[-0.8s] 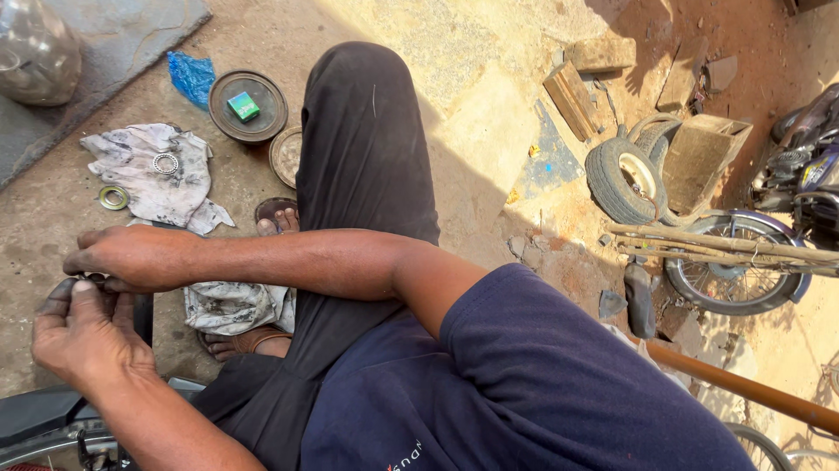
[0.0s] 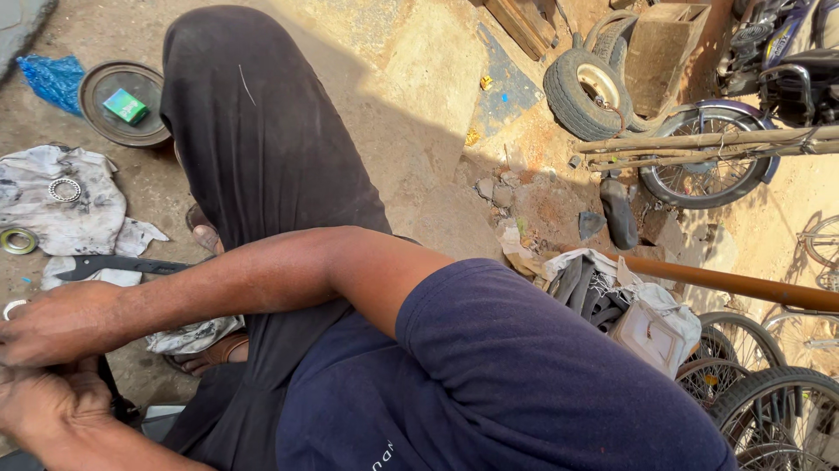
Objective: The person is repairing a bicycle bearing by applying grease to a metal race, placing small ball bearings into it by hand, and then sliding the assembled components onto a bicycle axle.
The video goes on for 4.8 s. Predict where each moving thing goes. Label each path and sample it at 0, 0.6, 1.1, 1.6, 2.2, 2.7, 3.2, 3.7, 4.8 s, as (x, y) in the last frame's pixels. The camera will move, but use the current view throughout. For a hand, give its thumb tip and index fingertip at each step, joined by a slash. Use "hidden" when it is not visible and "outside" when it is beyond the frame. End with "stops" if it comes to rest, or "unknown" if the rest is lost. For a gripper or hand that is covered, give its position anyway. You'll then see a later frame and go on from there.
silver metal bearing ring: (14, 310) outside (20, 368) (31, 385) (25, 408) (19, 422) (15, 427) hidden (47, 454)
black bicycle fork with front wheel: (121, 408) (94, 457) (131, 451) (155, 438) (131, 456) (140, 437) (137, 440) (133, 434) (132, 429)
left hand: (2, 344)/(23, 316) (29, 355)/(40, 338) outside outside (110, 447)/(93, 432) (128, 347)/(58, 359) (128, 344)/(75, 356) (132, 352)/(89, 365) (137, 380)/(99, 399)
right hand: (41, 351)/(21, 350) (48, 336)/(2, 336) (92, 308)/(72, 302) (111, 317)/(88, 318) (114, 338)/(92, 336) (120, 343)/(76, 337) (108, 358)/(49, 351) (48, 340)/(34, 317) (40, 304)/(39, 287)

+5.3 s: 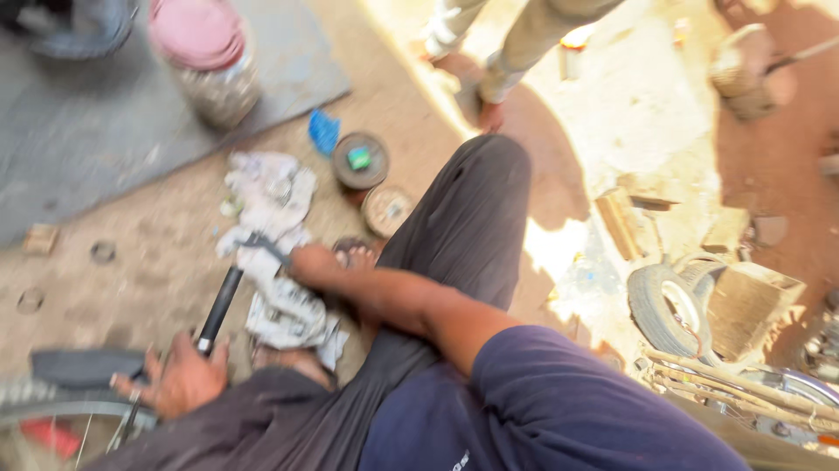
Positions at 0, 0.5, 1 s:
black bicycle fork with front wheel: (187, 379) (196, 350) (193, 339)
left hand: (224, 343)/(188, 338) (225, 332)/(186, 333) (215, 337)/(180, 355)

